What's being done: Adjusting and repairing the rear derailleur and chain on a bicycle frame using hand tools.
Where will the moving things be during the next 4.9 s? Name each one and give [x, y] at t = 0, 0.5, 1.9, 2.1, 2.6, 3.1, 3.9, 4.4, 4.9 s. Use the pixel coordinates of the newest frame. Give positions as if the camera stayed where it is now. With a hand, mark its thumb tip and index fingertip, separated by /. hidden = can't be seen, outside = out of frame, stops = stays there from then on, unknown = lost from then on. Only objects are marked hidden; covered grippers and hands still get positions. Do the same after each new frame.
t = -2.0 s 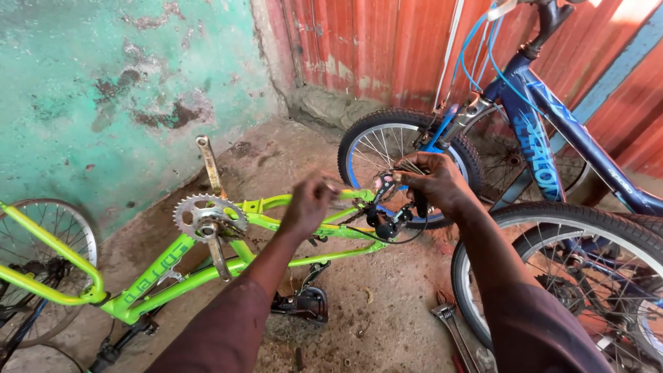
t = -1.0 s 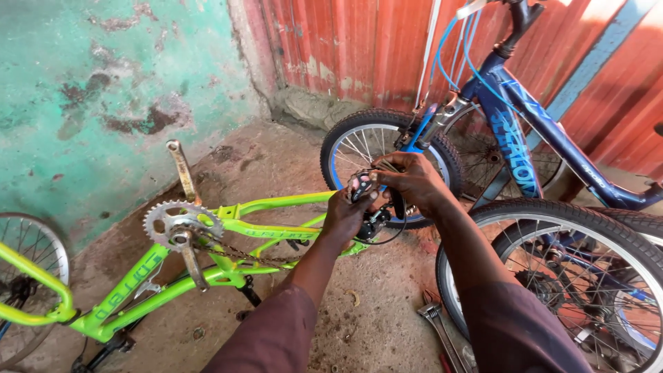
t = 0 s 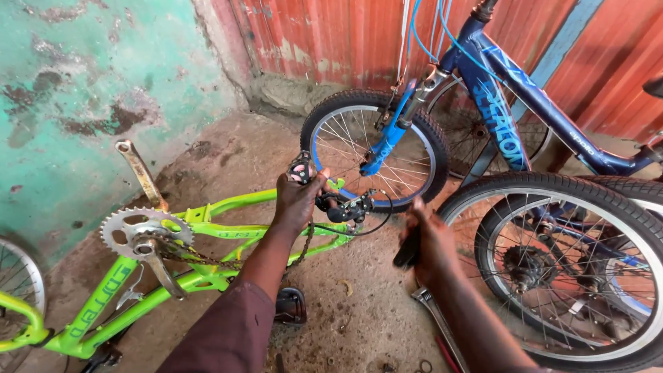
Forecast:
black folding hex key multi-tool: [408, 249] [363, 284] [388, 210] [387, 210] [398, 212] [362, 272] [363, 271] [367, 280] [370, 300]
black rear derailleur: [336, 202] [339, 205] [366, 201] [366, 200] [366, 198] [370, 199] [367, 200] stops
rusty bicycle chain: [230, 263] [230, 265] [237, 251] [233, 253] [229, 252] [232, 249] stops
left hand: [329, 168]/[323, 192] [334, 180]/[330, 185] [369, 215]/[359, 202] [359, 224]/[362, 191] [360, 208]/[360, 191] [362, 205]/[359, 186] [363, 209]/[351, 190] [365, 210]/[358, 192] [364, 210]/[357, 193]
right hand: [416, 198]/[413, 216] [369, 250]/[373, 249] [348, 221]/[378, 209] [352, 218]/[383, 211] [375, 209]/[390, 206] [385, 249]/[371, 242] [384, 253]/[374, 244] [378, 252]/[372, 242] [364, 263]/[369, 268]

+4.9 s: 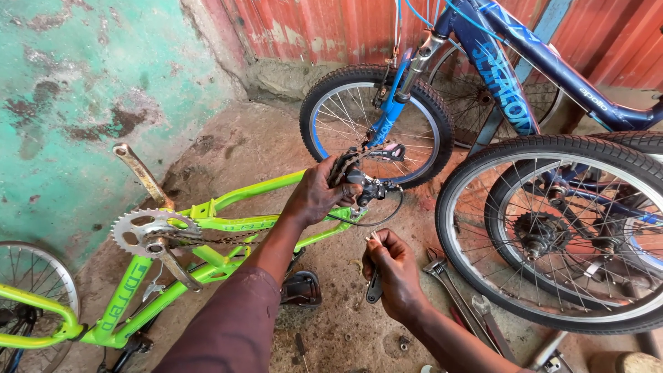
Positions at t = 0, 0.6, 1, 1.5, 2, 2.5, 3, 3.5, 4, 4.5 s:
black folding hex key multi-tool: [375, 280] [380, 277] [379, 277] [380, 260] [382, 243] [388, 238] [385, 230] [380, 248] [393, 244] [372, 261]
black rear derailleur: [366, 184] [371, 186] [371, 186] [370, 188] [371, 189] [369, 194] stops
rusty bicycle chain: [236, 241] [239, 242] [239, 242] [237, 243] [235, 245] [231, 251] stops
left hand: [363, 191]/[355, 174] [365, 194]/[360, 173] [366, 194]/[360, 175] [365, 194]/[359, 175] [364, 199]/[359, 183] [366, 208]/[359, 191] [365, 205]/[358, 193] [368, 216]/[362, 201] [368, 215]/[358, 199] [364, 210]/[361, 192]
right hand: [368, 244]/[373, 248] [371, 245]/[376, 236] [385, 237]/[379, 242] [400, 234]/[391, 236] [369, 239]/[368, 236] [376, 230]/[379, 233] [376, 230]/[380, 234] [379, 228]/[380, 247] [384, 238]/[389, 248] [383, 232]/[369, 237]

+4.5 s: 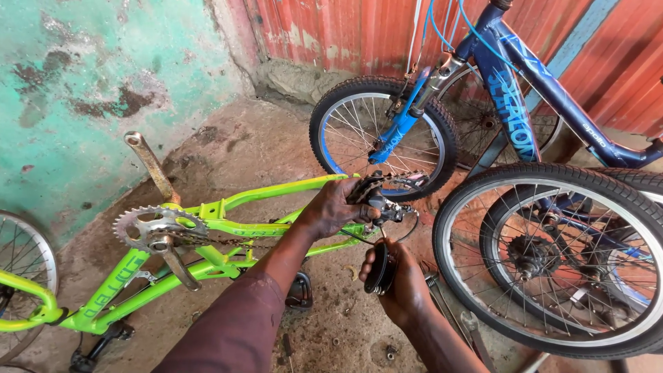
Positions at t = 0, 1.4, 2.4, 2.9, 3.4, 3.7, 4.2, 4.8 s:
black folding hex key multi-tool: [380, 268] [391, 248] [399, 221] [402, 223] [400, 225] [404, 224] [404, 228] hidden
rusty bicycle chain: [245, 246] [249, 249] [250, 250] [273, 249] [266, 250] [272, 249] [262, 242] [263, 244]
left hand: [380, 218]/[376, 200] [389, 231]/[377, 200] [391, 213]/[383, 199] [380, 241]/[371, 233] [387, 220]/[369, 213] [400, 210]/[373, 199] [387, 211]/[376, 208] [380, 199]/[385, 208]
right hand: [393, 241]/[379, 245] [374, 259]/[382, 255] [382, 220]/[397, 204] [385, 217]/[400, 211] [390, 222]/[398, 214] [388, 220]/[395, 214] [377, 222]/[396, 212] [393, 217]/[419, 207]

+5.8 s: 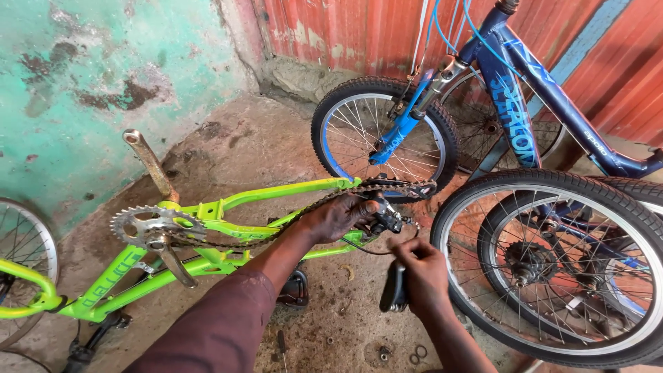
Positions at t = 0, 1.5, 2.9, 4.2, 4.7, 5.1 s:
black folding hex key multi-tool: [394, 287] [408, 270] [406, 252] [424, 229] [425, 272] [384, 268]
rusty bicycle chain: [253, 243] [254, 247] [267, 260] [269, 259] [265, 254] [265, 254]
left hand: [372, 202]/[375, 217] [364, 210]/[364, 224] [383, 207]/[376, 229] [384, 217]/[379, 236] [378, 200]/[377, 215] [380, 198]/[378, 218]
right hand: [396, 245]/[404, 256] [393, 233]/[405, 214] [391, 241]/[400, 259] [392, 232]/[404, 214] [443, 248]/[431, 250] [382, 254]/[374, 267]

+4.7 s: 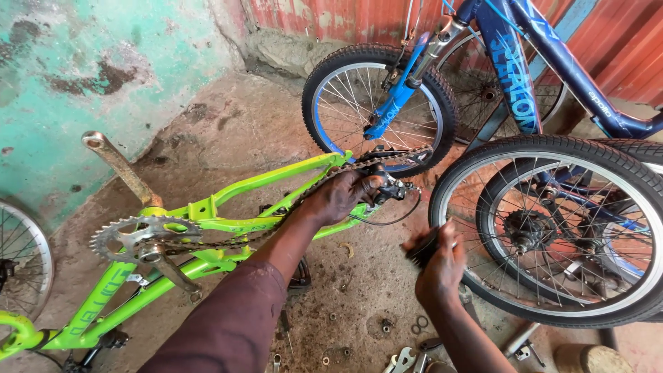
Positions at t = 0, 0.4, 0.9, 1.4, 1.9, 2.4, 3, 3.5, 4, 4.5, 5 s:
black folding hex key multi-tool: [425, 249] [382, 247] [377, 239] [385, 230] [375, 251] [369, 251] [402, 227] [388, 207] [397, 209] [406, 213] [406, 219]
left hand: [373, 177]/[373, 193] [376, 175]/[374, 196] [370, 176]/[374, 189] [371, 176]/[370, 194] [372, 180]/[371, 197] [373, 180]/[371, 199] [369, 176]/[370, 198] [375, 178]/[373, 197] [375, 178]/[373, 197] [379, 178]/[375, 200] [370, 182]/[368, 206]
right hand: [443, 224]/[430, 226] [379, 233]/[371, 247] [374, 222]/[370, 241] [371, 222]/[381, 238] [379, 216]/[369, 236] [380, 215]/[363, 238] [386, 217]/[389, 235] [395, 214]/[403, 225] [385, 201]/[403, 221] [397, 202]/[406, 227] [391, 205]/[407, 226]

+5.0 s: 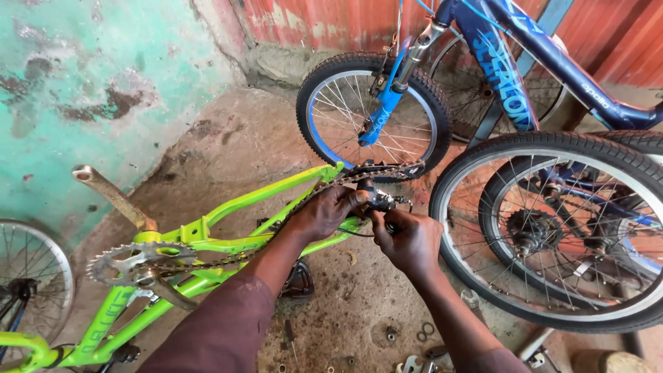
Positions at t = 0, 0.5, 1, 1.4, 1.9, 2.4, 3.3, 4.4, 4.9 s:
black folding hex key multi-tool: [391, 227] [385, 234] [373, 242] [367, 248] [376, 248] [382, 239] [386, 232] [365, 252] [382, 244]
left hand: [355, 191]/[356, 214] [353, 189]/[352, 214] [361, 192]/[355, 210] [364, 196]/[359, 214] [349, 192]/[344, 212] [350, 191]/[353, 209] [355, 196]/[353, 216] [353, 191]/[348, 195] [350, 188]/[351, 201]
right hand: [375, 213]/[392, 234] [380, 232]/[391, 231] [360, 230]/[365, 240] [355, 229]/[357, 241] [350, 248]/[360, 242] [377, 245]/[386, 234] [383, 239]/[390, 229] [357, 238]/[358, 239] [369, 245]/[379, 239]

